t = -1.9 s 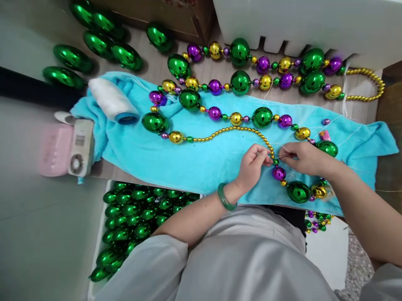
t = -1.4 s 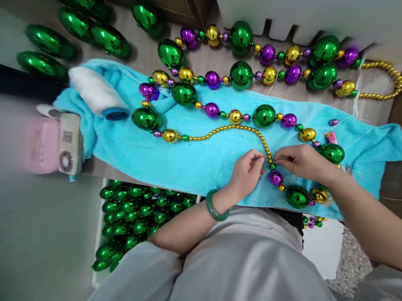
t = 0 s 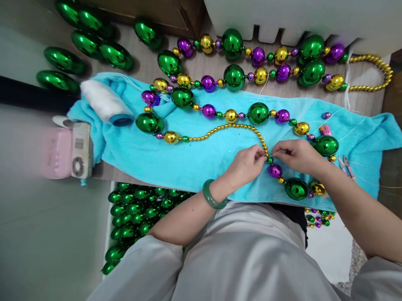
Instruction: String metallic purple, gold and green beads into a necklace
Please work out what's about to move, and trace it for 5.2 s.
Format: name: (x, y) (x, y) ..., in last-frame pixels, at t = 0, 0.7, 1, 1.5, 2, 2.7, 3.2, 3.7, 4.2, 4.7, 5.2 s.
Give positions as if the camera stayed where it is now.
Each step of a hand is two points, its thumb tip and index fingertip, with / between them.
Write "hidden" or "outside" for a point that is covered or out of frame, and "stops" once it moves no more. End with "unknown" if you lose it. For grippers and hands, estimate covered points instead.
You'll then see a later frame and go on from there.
left hand: (265, 158)/(265, 158) (258, 161)/(266, 164) (263, 158)/(266, 161) (266, 157)/(267, 162) (263, 146)/(261, 151) (267, 146)/(268, 148) (272, 156)/(271, 156) (265, 153)/(269, 151) (268, 154)/(270, 152) (252, 156)/(253, 158) (266, 156)/(260, 164)
right hand: (274, 155)/(273, 158) (280, 153)/(277, 157) (279, 151)/(279, 155) (282, 153)/(280, 156) (280, 153)/(278, 156) (273, 162)/(276, 156) (279, 163)/(278, 160) (281, 162)/(277, 158) (278, 161)/(275, 157) (276, 161)/(275, 157) (281, 155)/(283, 161)

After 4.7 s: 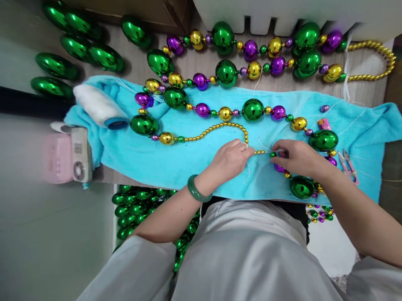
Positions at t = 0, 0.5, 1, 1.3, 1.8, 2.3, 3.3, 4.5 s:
left hand: (248, 154)/(250, 156) (262, 154)/(257, 162) (258, 153)/(254, 160) (253, 142)/(250, 153) (249, 138)/(248, 147) (263, 153)/(258, 162) (280, 164)/(265, 159) (272, 160)/(273, 164)
right hand: (273, 158)/(273, 154) (279, 152)/(280, 158) (280, 151)/(281, 156) (279, 149)/(280, 153) (278, 149)/(278, 154) (281, 151)/(281, 155) (285, 151)/(282, 156) (291, 146)/(286, 149)

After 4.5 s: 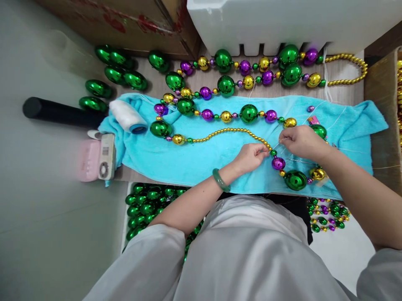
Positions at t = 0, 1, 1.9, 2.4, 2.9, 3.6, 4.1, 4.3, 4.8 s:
left hand: (266, 154)/(268, 158) (271, 147)/(266, 151) (263, 149)/(264, 154) (260, 149)/(260, 154) (262, 152)/(261, 158) stops
right hand: (282, 141)/(279, 145) (248, 199)/(240, 187) (264, 158)/(263, 156) (272, 117)/(279, 129) (272, 114)/(282, 121) (266, 119)/(275, 127) (273, 151)/(272, 151) (270, 156)/(270, 155) (271, 155)/(270, 159)

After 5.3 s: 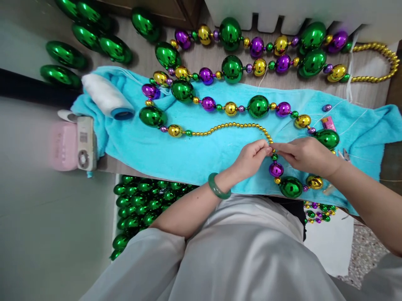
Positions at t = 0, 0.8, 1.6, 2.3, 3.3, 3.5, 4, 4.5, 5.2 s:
purple, gold and green bead necklace on white thread: (239, 125) (241, 124) (248, 127) (241, 124) stops
left hand: (271, 149)/(269, 156) (271, 152)/(268, 159) (240, 118)/(244, 121) (264, 140)/(268, 143) (280, 139)/(275, 146) (280, 140)/(276, 142) (279, 142)/(278, 144) (278, 139)/(278, 140) (281, 141)/(282, 146)
right hand: (279, 152)/(271, 147) (278, 148)/(278, 147) (273, 148)/(268, 149) (270, 146)/(266, 148) (278, 144)/(281, 138) (283, 142)/(287, 136) (290, 133)/(292, 130) (292, 133)/(293, 130) (292, 120)/(287, 116)

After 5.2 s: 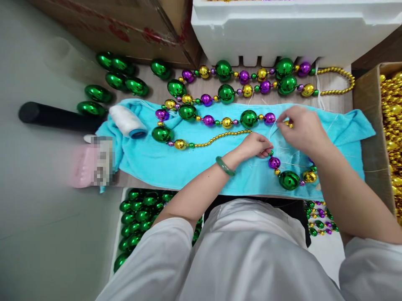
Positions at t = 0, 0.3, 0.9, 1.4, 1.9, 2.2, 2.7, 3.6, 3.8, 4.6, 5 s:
left hand: (271, 145)/(273, 150) (272, 144)/(273, 148) (271, 150)/(275, 148) (265, 148)/(274, 148) (268, 145)/(274, 145) (269, 145)/(274, 143) (271, 145)/(275, 142) (267, 143)/(270, 135) (265, 144)/(270, 138) stops
right hand: (276, 127)/(272, 125) (276, 150)/(273, 152) (273, 159)/(270, 161) (276, 145)/(272, 146) (268, 147)/(266, 147) (270, 146)/(270, 147) (271, 149)/(269, 146) (270, 149)/(271, 147) (269, 147)/(269, 148) stops

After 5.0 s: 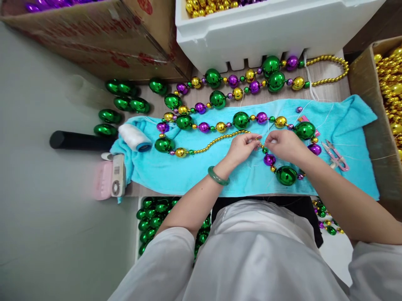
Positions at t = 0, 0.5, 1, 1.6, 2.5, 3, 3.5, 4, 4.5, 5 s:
left hand: (259, 143)/(263, 138) (259, 146)/(263, 141) (261, 147)/(269, 139) (259, 146)/(265, 137) (251, 148)/(258, 141) (251, 150)/(253, 152) (253, 140)/(252, 145) (260, 137)/(258, 143) (254, 136)/(253, 138) (262, 139)/(257, 145)
right hand: (267, 143)/(266, 146) (267, 153)/(263, 153) (267, 141)/(263, 141) (265, 144)/(266, 145) (277, 144)/(276, 144) (275, 137)/(280, 140) (265, 133)/(270, 137) (263, 133)/(272, 136) (262, 136)/(270, 139) (266, 138)/(273, 140)

